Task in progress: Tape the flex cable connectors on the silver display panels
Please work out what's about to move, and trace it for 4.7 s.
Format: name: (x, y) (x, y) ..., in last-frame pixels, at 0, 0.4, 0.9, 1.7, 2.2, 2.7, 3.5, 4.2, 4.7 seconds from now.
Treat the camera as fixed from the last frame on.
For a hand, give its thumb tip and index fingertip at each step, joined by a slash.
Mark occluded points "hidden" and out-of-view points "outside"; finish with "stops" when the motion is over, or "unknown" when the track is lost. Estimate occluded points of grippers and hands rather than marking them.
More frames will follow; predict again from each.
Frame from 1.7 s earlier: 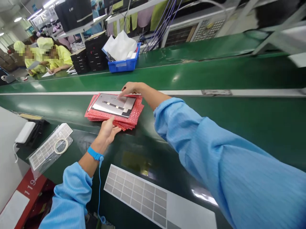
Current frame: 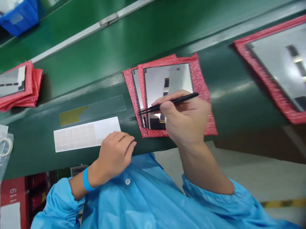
black tweezers: (167, 104) (96, 98) (96, 97) (96, 97) (207, 83) (208, 96) (212, 95) (213, 97) (220, 96)
small yellow tape piece: hidden (87, 110) (87, 110) (86, 110) (174, 104) (177, 114) (178, 112) (173, 117) (171, 122)
left hand: (136, 142)/(138, 142) (85, 115)/(86, 109) (90, 116)/(90, 109) (91, 115)/(90, 108) unknown
right hand: (164, 100)/(165, 105) (85, 96)/(93, 99) (87, 96)/(96, 98) (86, 94)/(96, 97) (192, 75)/(200, 82) (195, 87)/(204, 98) (197, 86)/(206, 99) (194, 89)/(207, 99) (206, 86)/(214, 98)

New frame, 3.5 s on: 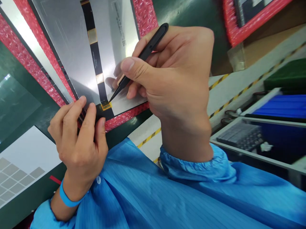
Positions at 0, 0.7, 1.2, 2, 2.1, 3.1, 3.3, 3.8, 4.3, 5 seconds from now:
black tweezers: (139, 62) (141, 63) (150, 57) (23, 177) (25, 175) (34, 198) (121, 102) (131, 70) (123, 69) (125, 69)
small yellow tape piece: (106, 106) (108, 106) (108, 113) (108, 113) (108, 113) (108, 113) hidden hidden hidden hidden
gray rectangular tape piece: (37, 172) (37, 172) (37, 172) (37, 172) (37, 172) (40, 194) (91, 129) (109, 108) (106, 110) (109, 109)
left hand: (98, 123)/(104, 104) (100, 124)/(109, 109) (107, 125)/(114, 104) (51, 177)/(29, 169) (52, 177)/(29, 169) (44, 181)/(23, 169) (39, 184)/(16, 165) (95, 124)/(96, 110) (97, 125)/(97, 110) (97, 125)/(102, 113)
right hand: (106, 48)/(134, 69) (108, 54)/(136, 69) (126, 41)/(143, 60) outside/(33, 168) (4, 194)/(35, 166) (25, 205)/(34, 195) (80, 113)/(113, 94) (104, 63)/(125, 71) (94, 66)/(118, 71) (101, 66)/(117, 76)

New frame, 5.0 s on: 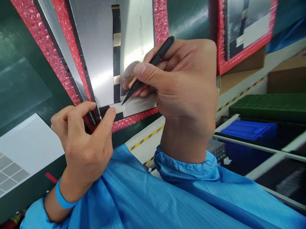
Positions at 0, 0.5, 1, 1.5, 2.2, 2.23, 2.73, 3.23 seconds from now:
black tweezers: (148, 71) (148, 70) (149, 70) (150, 70) (165, 68) (165, 68) (165, 70) (152, 75)
silver display panel on red bubble sleeve: (116, 43) (116, 43) (116, 43) (116, 43) (116, 43) (116, 43) (116, 43) (112, 62)
gray rectangular tape piece: (117, 108) (117, 108) (116, 108) (115, 108) (111, 108) stops
left hand: (106, 122)/(112, 111) (105, 121)/(115, 111) (104, 123)/(113, 110) (105, 123)/(114, 110) (127, 127)/(123, 104) (125, 128)/(120, 105) (116, 126)/(114, 104) (85, 92)/(75, 87)
right hand: (125, 64)/(138, 77) (124, 63)/(138, 76) (124, 59)/(142, 77) (125, 60)/(141, 77) (145, 57)/(160, 69) (146, 58)/(160, 69) (148, 62)/(160, 72) (146, 54)/(152, 66)

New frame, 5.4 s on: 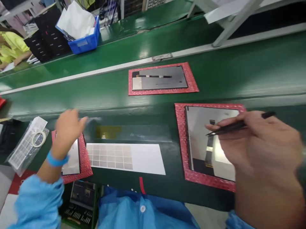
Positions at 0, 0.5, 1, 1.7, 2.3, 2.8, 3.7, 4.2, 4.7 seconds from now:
black tweezers: (240, 124) (241, 125) (242, 126) outside (245, 142) (140, 120) (139, 120) (158, 113) outside
silver display panel on red bubble sleeve: (162, 78) (158, 75) (156, 73) (246, 122) (223, 140) stops
small yellow tape piece: hidden hidden hidden hidden hidden (125, 126) (126, 128) (133, 123) (243, 156)

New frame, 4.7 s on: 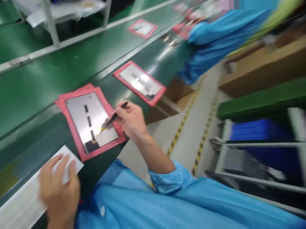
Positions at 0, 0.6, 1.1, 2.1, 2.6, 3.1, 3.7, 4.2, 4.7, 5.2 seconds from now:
black tweezers: (115, 116) (108, 125) (110, 125) (110, 125) (115, 124) (108, 132) (48, 165) (46, 167) (94, 129) (105, 126)
small yellow tape piece: (100, 132) (98, 143) (101, 143) (102, 143) (102, 146) (102, 146) (102, 146) (102, 146) (102, 146) hidden
gray rectangular tape piece: hidden hidden hidden hidden hidden hidden (49, 180) (48, 182) (88, 146) (100, 145)
left hand: (76, 164)/(76, 156) (96, 153)/(91, 142) (99, 153)/(94, 142) (100, 154)/(100, 142) (103, 152)/(103, 140) (62, 186)/(57, 174) (58, 191)/(44, 183) (59, 191)/(43, 183) (55, 188)/(45, 174) (92, 154)/(92, 145)
right hand: (112, 109)/(117, 109) (101, 121)/(109, 122) (103, 123)/(111, 125) (102, 124)/(109, 126) (109, 119)/(116, 121) (102, 128)/(108, 131) (36, 170)/(51, 160) (32, 173)/(47, 163) (84, 128)/(96, 125) (96, 123)/(105, 124)

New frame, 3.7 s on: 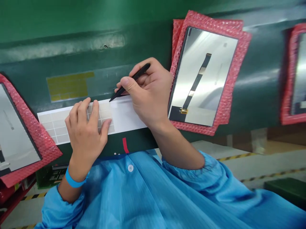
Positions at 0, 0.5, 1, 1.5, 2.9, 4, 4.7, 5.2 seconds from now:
black tweezers: (130, 82) (126, 82) (280, 61) (248, 80) (263, 78) (254, 86) (280, 65) outside
silver display panel on red bubble sleeve: (203, 78) (203, 78) (203, 78) (203, 78) (203, 78) (203, 78) (144, 88) outside
gray rectangular tape piece: (105, 103) (104, 104) (192, 94) (188, 105) (190, 105) (191, 101) (113, 136) hidden
left hand: (107, 119)/(98, 102) (109, 119)/(98, 102) (116, 114)/(114, 93) (173, 108)/(181, 98) (173, 110)/(189, 102) (177, 94)/(156, 76) (123, 114)/(110, 121) outside
right hand: (117, 76)/(133, 78) (109, 78)/(127, 79) (286, 41)/(273, 59) (238, 65)/(247, 77) (238, 73)/(266, 74) (262, 70)/(264, 81) unknown

